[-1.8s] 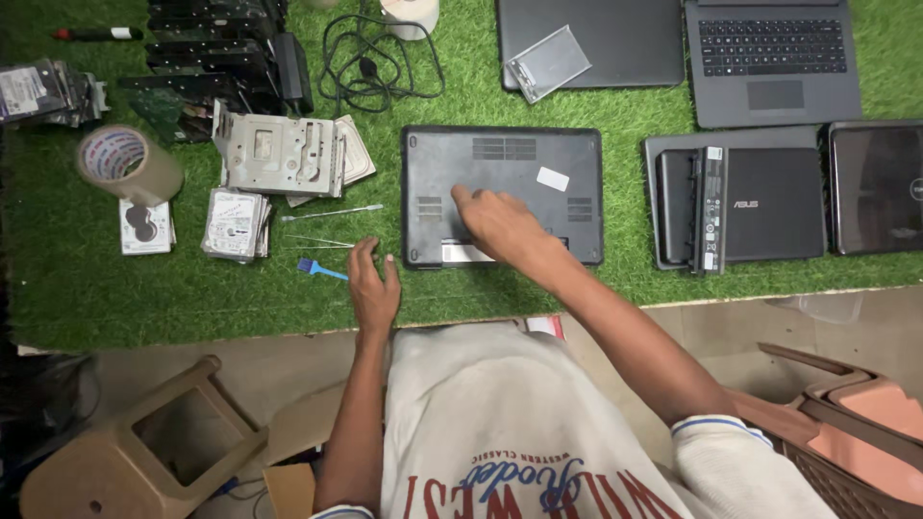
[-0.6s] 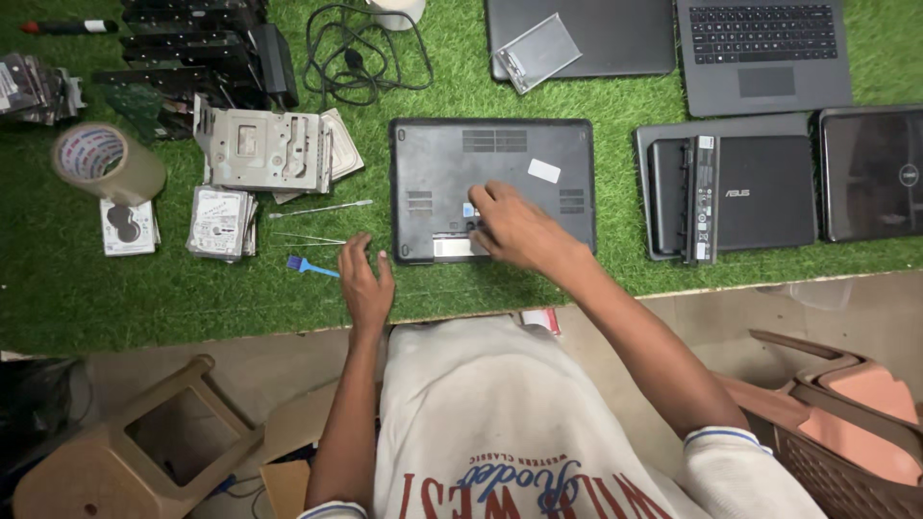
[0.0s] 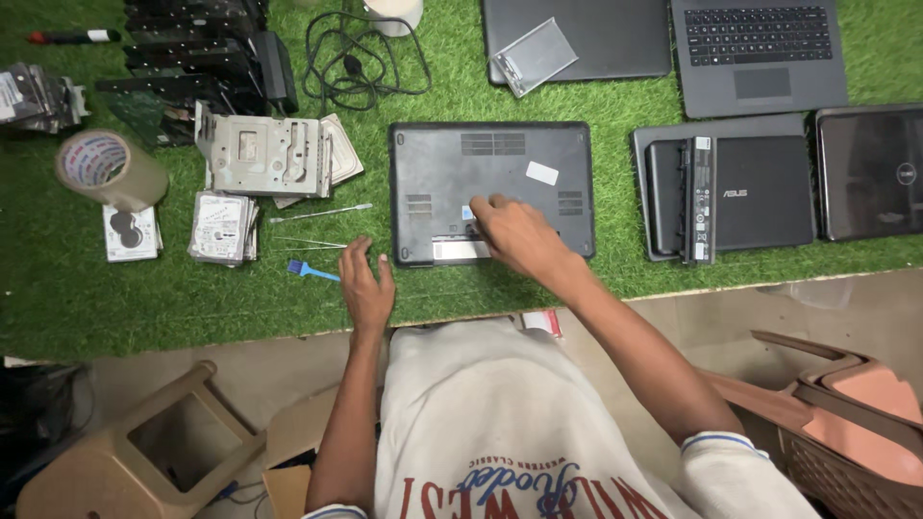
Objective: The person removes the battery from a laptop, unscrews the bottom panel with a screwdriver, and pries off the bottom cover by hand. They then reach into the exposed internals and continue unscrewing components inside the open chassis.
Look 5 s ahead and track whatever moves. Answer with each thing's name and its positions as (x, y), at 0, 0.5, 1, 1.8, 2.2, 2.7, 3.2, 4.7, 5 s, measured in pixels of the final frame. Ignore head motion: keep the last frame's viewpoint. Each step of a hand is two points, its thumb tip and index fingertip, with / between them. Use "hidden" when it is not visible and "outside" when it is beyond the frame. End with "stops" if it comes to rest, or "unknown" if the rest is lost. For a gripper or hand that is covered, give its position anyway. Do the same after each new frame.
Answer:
black-handled screwdriver: (479, 223) (486, 221) (496, 222) (479, 224) (518, 208) (632, 264) (613, 253) hidden hidden
left hand: (382, 257)/(368, 238) (382, 259)/(369, 240) (382, 258)/(370, 239) (382, 259)/(370, 240) (382, 261)/(370, 241) (379, 262)/(368, 244) (380, 264)/(369, 245) (398, 177)/(390, 180) (376, 191)/(377, 195)
right hand: (483, 235)/(482, 212) (498, 232)/(490, 212) (509, 226)/(502, 214) (496, 237)/(482, 207) (539, 205)/(552, 199) (649, 262)/(664, 262) (622, 248)/(641, 245) (588, 154)/(594, 174) (618, 159)/(605, 171)

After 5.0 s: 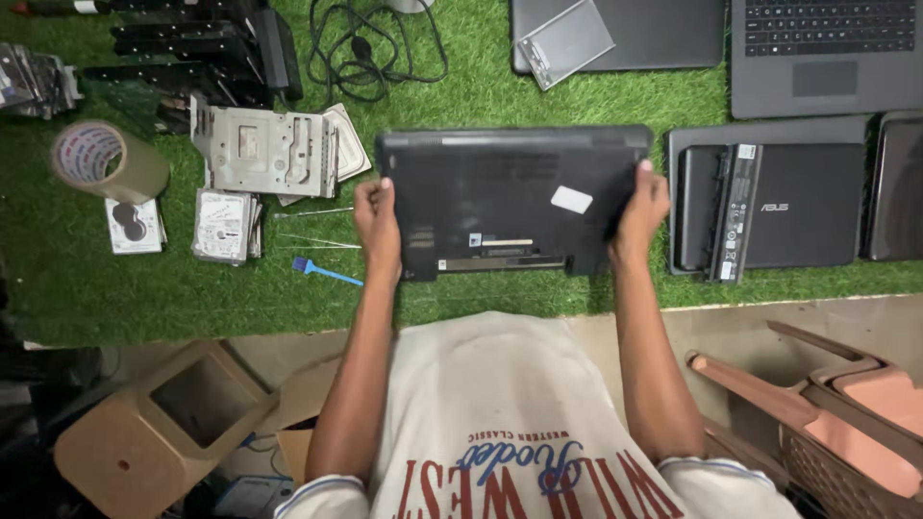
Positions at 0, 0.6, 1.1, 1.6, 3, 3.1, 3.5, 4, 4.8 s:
black laptop: (512, 202) (529, 261) (532, 259) (533, 259) (502, 196) stops
black-handled screwdriver: hidden (633, 198) (633, 198) (633, 198) hidden hidden (638, 195) (635, 216) (536, 248)
left hand: (386, 181)/(387, 184) (379, 273)/(377, 246) (384, 272)/(378, 246) (383, 272)/(379, 247) (379, 167)/(392, 166) (386, 162)/(393, 163) (379, 211)/(379, 198) (377, 249)/(372, 233) (447, 237)/(394, 194)
right hand: (649, 158)/(633, 168) (706, 256)/(669, 235) (705, 252)/(671, 234) (705, 249)/(671, 234) (643, 146)/(619, 167) (634, 146)/(617, 166) (621, 208)/(642, 199) (645, 227)/(648, 225) (521, 247)/(530, 242)

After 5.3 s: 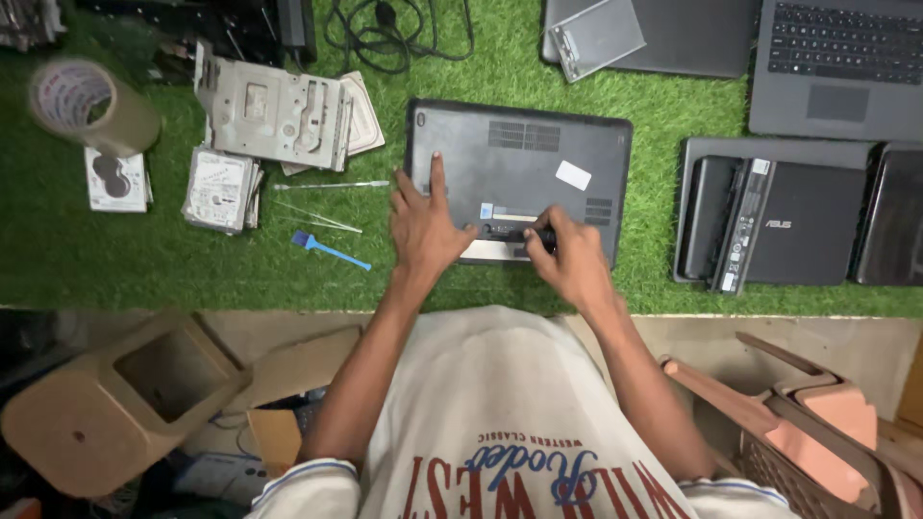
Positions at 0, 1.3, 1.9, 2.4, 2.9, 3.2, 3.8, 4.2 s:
black-handled screwdriver: (542, 235) (501, 230) (523, 243) (508, 242) (514, 243) (520, 241) (504, 254) (505, 253)
left hand: (473, 229)/(434, 151) (456, 221)/(431, 149) (408, 213)/(390, 183) (390, 205)/(388, 186) stops
right hand: (528, 234)/(541, 229) (505, 228)/(509, 206) (535, 244)/(525, 224) (516, 236)/(521, 218) (519, 235)/(528, 219) (520, 232)/(528, 217) (504, 239)/(513, 216) (508, 237)/(511, 217)

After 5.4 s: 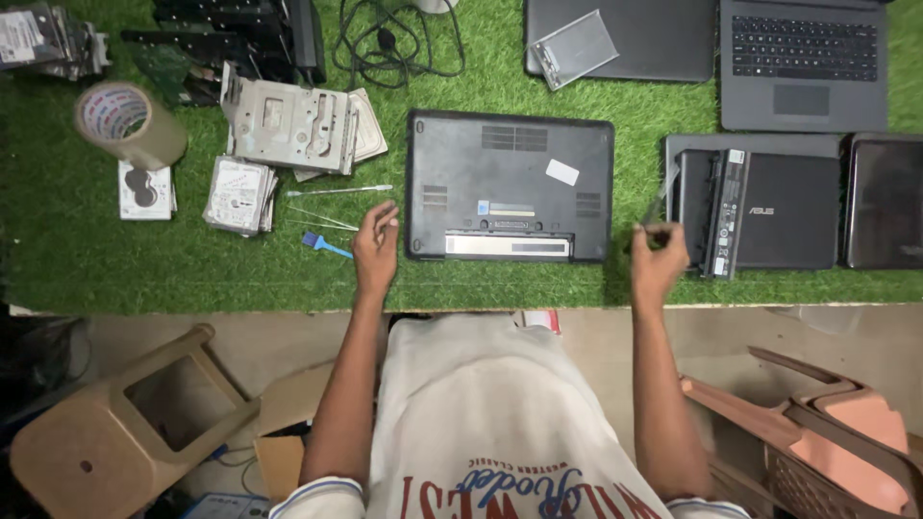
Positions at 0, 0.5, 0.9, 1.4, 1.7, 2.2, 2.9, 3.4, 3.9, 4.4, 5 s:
black-handled screwdriver: (655, 206) (634, 227) stops
double-ended metal spudger: (339, 190) (339, 190) (340, 192) (347, 212) (489, 235) (597, 212) (618, 196) (615, 183) (527, 192) (535, 191) (546, 226)
left hand: (394, 216)/(390, 199) (392, 229)/(390, 212) (350, 216)/(350, 192) (366, 216)/(358, 209) (469, 243)/(460, 241) (434, 183)/(429, 167) (419, 132)/(399, 118) (499, 150)/(479, 123) (516, 142)/(492, 118) (527, 116)/(493, 128) (526, 188)/(507, 130)
right hand: (635, 221)/(649, 225) (631, 251)/(642, 245) (611, 240)/(618, 234) (518, 256)/(519, 248) (498, 248)/(493, 240) (606, 211)/(594, 213) (618, 189)/(616, 179) (588, 193)/(612, 172) (489, 248)/(515, 203) (491, 250)/(521, 205) (496, 265)/(528, 227)

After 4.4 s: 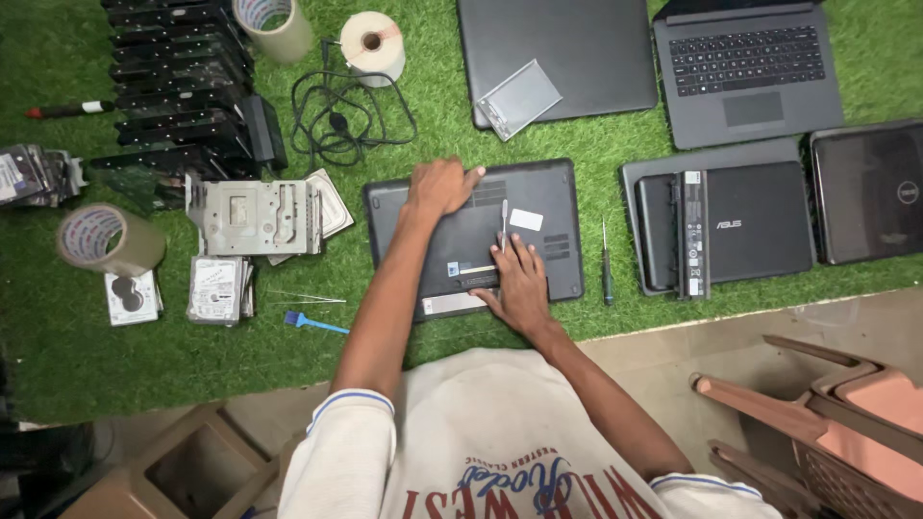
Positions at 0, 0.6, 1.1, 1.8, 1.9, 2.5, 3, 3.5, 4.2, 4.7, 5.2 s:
black laptop: (475, 238) (485, 248) (498, 275) (496, 277) (496, 278) (498, 279) (495, 284) (497, 282) (495, 280) (491, 276) (476, 243)
double-ended metal spudger: (505, 235) (521, 265) (607, 309) (609, 248) (609, 259) (585, 322) (572, 260) (585, 300) (591, 270) (671, 226) (607, 273)
left hand: (488, 163)/(459, 175) (493, 237)/(466, 185) (514, 298)/(489, 273) (516, 302)/(495, 271) (516, 302)/(494, 271) (515, 301)/(497, 269) (516, 310)/(502, 273) (514, 308)/(500, 280) (513, 304)/(497, 279) (513, 290)/(495, 270) (489, 196)/(461, 169)
right hand: (474, 293)/(496, 247) (483, 306)/(506, 267) (609, 329)/(612, 312) (578, 250)/(583, 246) (576, 260)/(588, 255) (557, 307)/(576, 304) (561, 254)/(568, 260) (571, 292)/(579, 294) (573, 263)/(581, 267) (649, 223)/(653, 227) (594, 273)/(594, 272)

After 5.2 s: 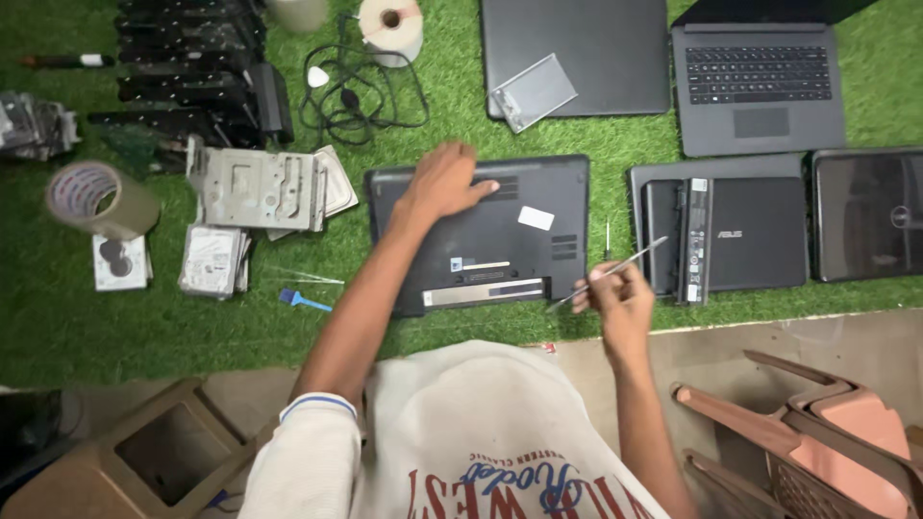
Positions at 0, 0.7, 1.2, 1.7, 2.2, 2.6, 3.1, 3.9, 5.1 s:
double-ended metal spudger: (609, 274) (542, 285) (344, 282) (327, 281) stops
black laptop bottom cover: hidden hidden hidden hidden hidden (480, 225) (475, 227) (474, 225) (474, 207)
left hand: (496, 188)/(468, 159) (510, 227)/(501, 220) (347, 267)/(339, 273) (416, 242)/(381, 216) (425, 239)/(394, 218) (420, 240)/(391, 220) (538, 177)/(522, 146) (539, 189)/(520, 150) (536, 162)/(513, 133)
right hand: (595, 273)/(595, 272) (528, 287)/(532, 284) (509, 272)/(514, 264) (561, 220)/(582, 212) (558, 188)/(574, 194) (559, 187)/(575, 201) (559, 220)/(571, 229) (568, 285)/(578, 290) (556, 286)/(540, 271)

